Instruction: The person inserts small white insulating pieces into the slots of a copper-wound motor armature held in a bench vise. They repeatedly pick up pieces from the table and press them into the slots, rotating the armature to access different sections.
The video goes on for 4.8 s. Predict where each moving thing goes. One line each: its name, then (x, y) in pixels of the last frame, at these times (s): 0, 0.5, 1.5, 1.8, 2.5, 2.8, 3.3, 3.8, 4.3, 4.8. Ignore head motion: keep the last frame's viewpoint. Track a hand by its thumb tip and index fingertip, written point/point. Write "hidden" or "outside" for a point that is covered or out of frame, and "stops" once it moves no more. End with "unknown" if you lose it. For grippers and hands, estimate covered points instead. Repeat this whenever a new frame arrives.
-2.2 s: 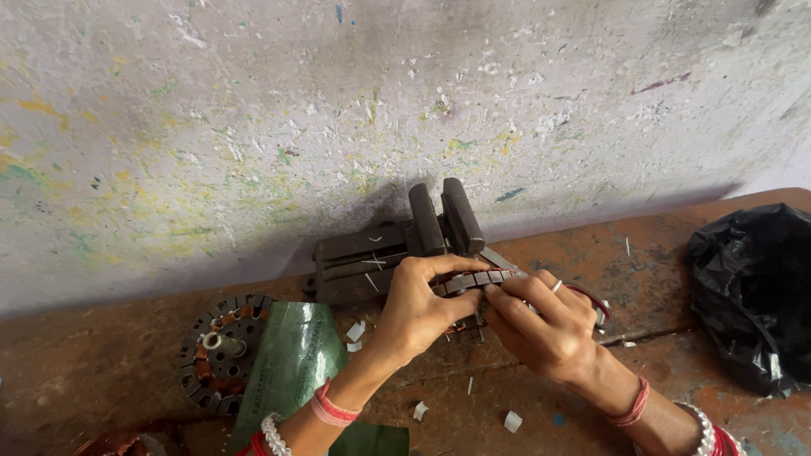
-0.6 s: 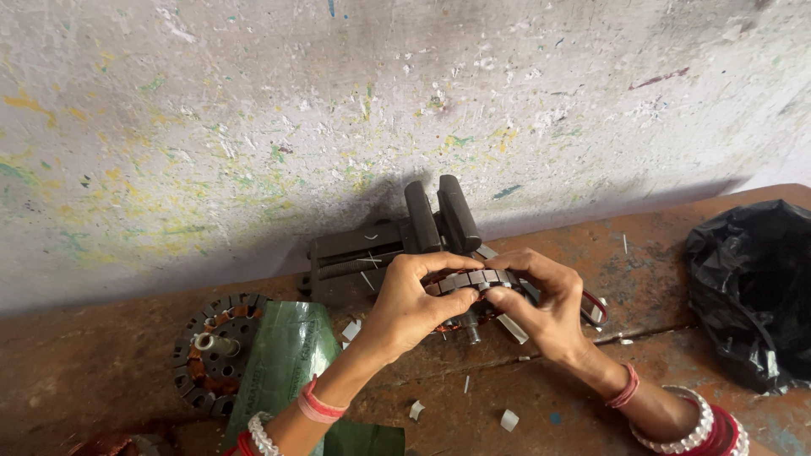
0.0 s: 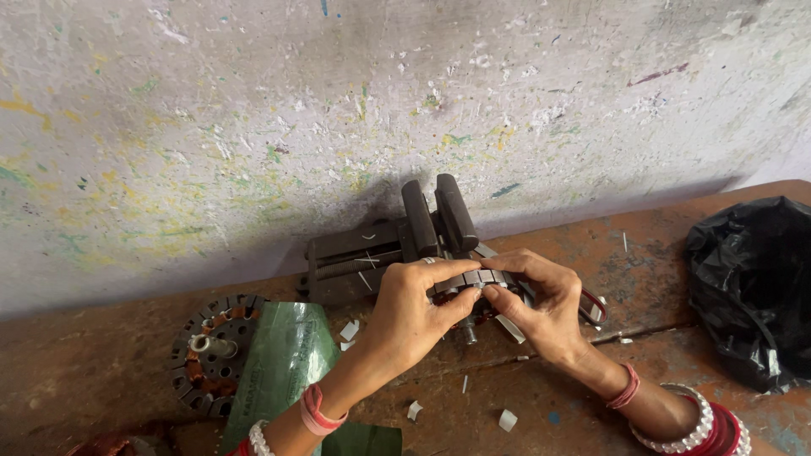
left hand: (474, 293)/(476, 263) (474, 291)/(476, 263) (477, 291)/(472, 270) (477, 291)/(470, 268) (475, 289)/(473, 272) (471, 293)/(469, 262) (465, 295)/(459, 272) (466, 295)/(461, 269) (464, 294)/(466, 264) (465, 295)/(470, 269)

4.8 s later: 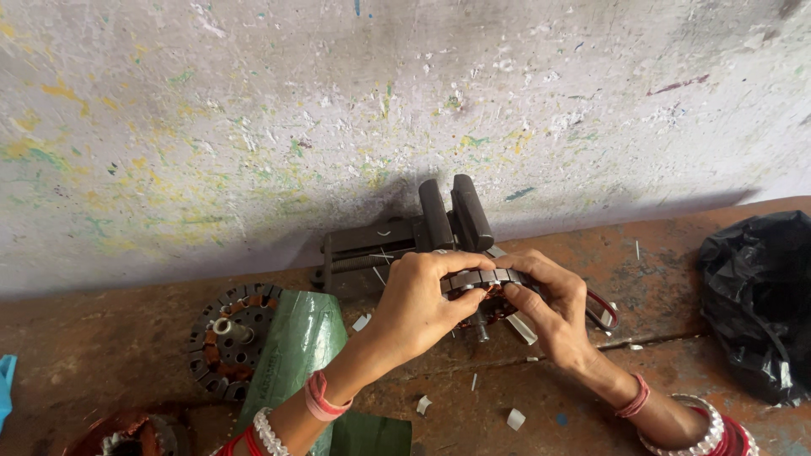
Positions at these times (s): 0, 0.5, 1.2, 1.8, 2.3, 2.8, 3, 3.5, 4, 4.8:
left hand: (480, 292)/(486, 266) (481, 290)/(490, 264) (480, 291)/(489, 267) (492, 288)/(487, 264) (492, 285)/(487, 263) (493, 284)/(489, 261) (492, 284)/(492, 262) (470, 291)/(472, 271) (471, 295)/(477, 272) (447, 285)/(459, 260)
right hand: (510, 290)/(496, 270) (523, 297)/(520, 283) (510, 293)/(513, 279) (508, 284)/(512, 266) (505, 284)/(510, 267) (507, 285)/(512, 266) (520, 275)/(511, 259) (528, 287)/(510, 256) (523, 295)/(507, 266) (526, 277)/(510, 258)

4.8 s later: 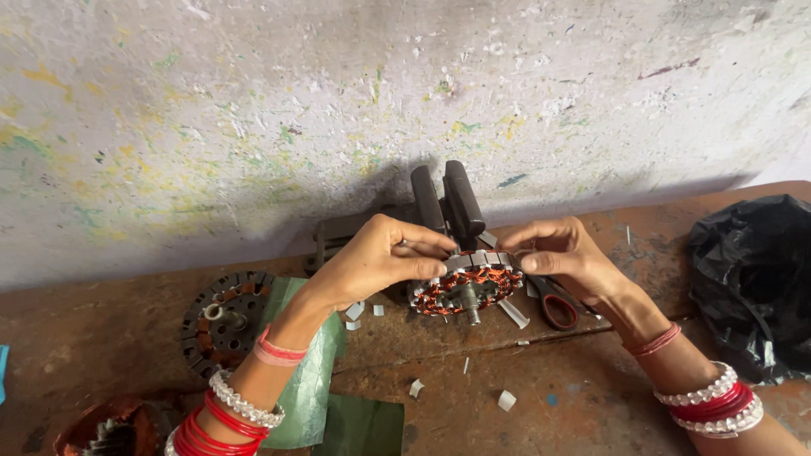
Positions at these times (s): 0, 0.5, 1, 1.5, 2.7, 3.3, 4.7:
left hand: (441, 271)/(454, 247) (443, 281)/(456, 255) (423, 288)/(434, 264) (435, 282)/(432, 271) (468, 280)/(464, 253) (470, 279)/(464, 254) (477, 284)/(469, 258)
right hand: (520, 264)/(506, 246) (512, 271)/(505, 251) (508, 283)/(493, 250) (507, 283)/(495, 252) (488, 287)/(483, 254) (498, 286)/(485, 245) (484, 290)/(480, 262)

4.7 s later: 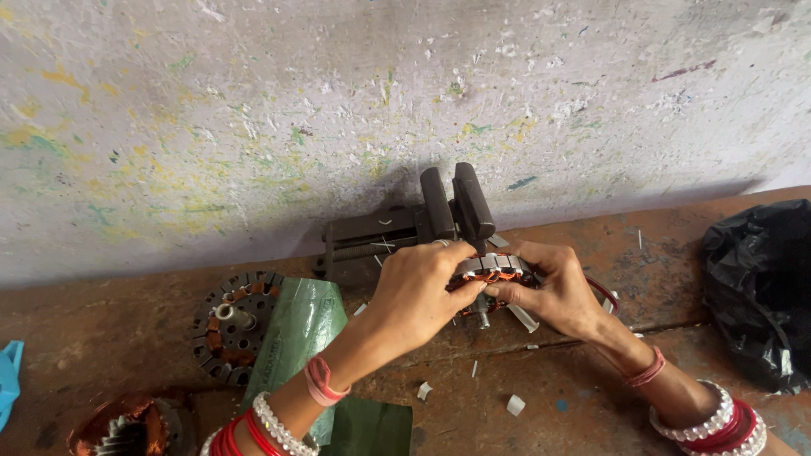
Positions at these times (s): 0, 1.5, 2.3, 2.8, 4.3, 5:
left hand: (485, 286)/(476, 259) (455, 296)/(452, 254) (473, 258)/(479, 258) (459, 314)/(465, 289) (452, 324)/(466, 291) (446, 331)/(462, 296)
right hand: (490, 292)/(487, 263) (513, 322)/(523, 286) (539, 245)/(510, 256) (502, 323)/(492, 283) (508, 308)/(494, 282) (515, 313)/(496, 288)

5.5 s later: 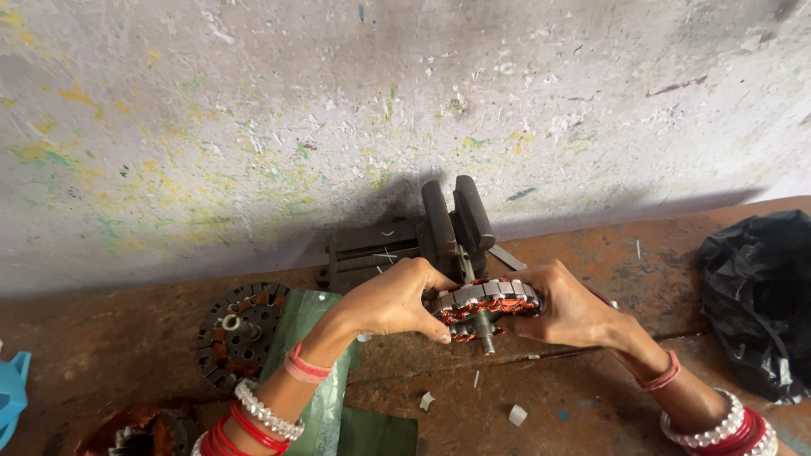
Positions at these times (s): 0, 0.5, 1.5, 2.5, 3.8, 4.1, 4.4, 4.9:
copper-wound motor armature: (483, 309) (485, 311) (476, 330) (473, 324) (468, 307) (458, 317) stops
left hand: (445, 342)/(463, 309) (446, 345)/(459, 312) (463, 360)/(474, 322) (469, 323)/(468, 305) (435, 260)/(441, 277) (434, 263)/(441, 276) (435, 262)/(440, 276) (428, 266)/(408, 287)
right hand: (519, 323)/(493, 298) (513, 326)/(497, 306) (524, 363)/(494, 323) (521, 366)/(506, 333) (514, 294)/(502, 304) (510, 264)/(505, 295) (507, 272)/(475, 286) (498, 269)/(479, 289)

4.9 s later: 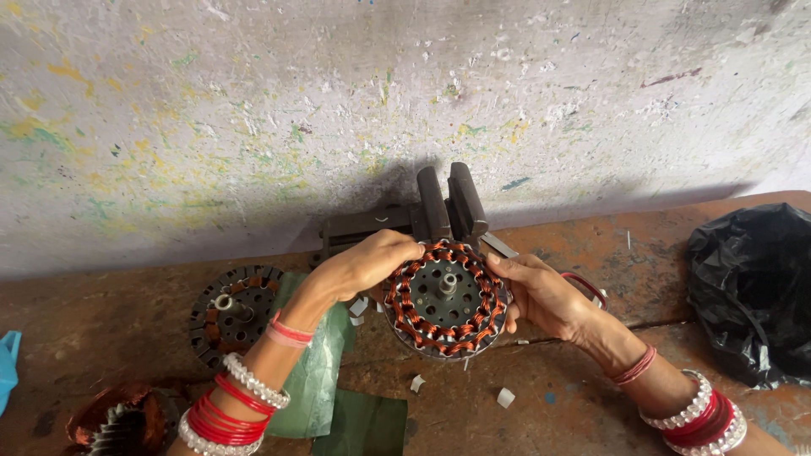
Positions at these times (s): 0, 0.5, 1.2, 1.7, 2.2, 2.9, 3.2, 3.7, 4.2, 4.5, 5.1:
copper-wound motor armature: (446, 298) (461, 318) (457, 313) (462, 302) (461, 306) (458, 301) (456, 298) (454, 300) (455, 301) (455, 299) (447, 295)
left hand: (424, 250)/(404, 270) (446, 262)/(443, 261) (436, 253)/(441, 255) (433, 241)/(437, 247) (432, 244)/(438, 252) (427, 242)/(433, 247) (424, 240)/(432, 249) (425, 242)/(432, 249) (426, 240)/(433, 248) (426, 239)/(432, 246) (417, 237)/(422, 242)
right hand: (492, 253)/(473, 273) (491, 257)/(477, 284) (472, 235)/(457, 234) (470, 274)/(465, 249) (468, 273)/(466, 255) (478, 254)/(461, 244) (495, 259)/(476, 250) (493, 277)/(465, 262) (464, 269)/(465, 242) (462, 260)/(463, 243) (474, 267)/(470, 244)

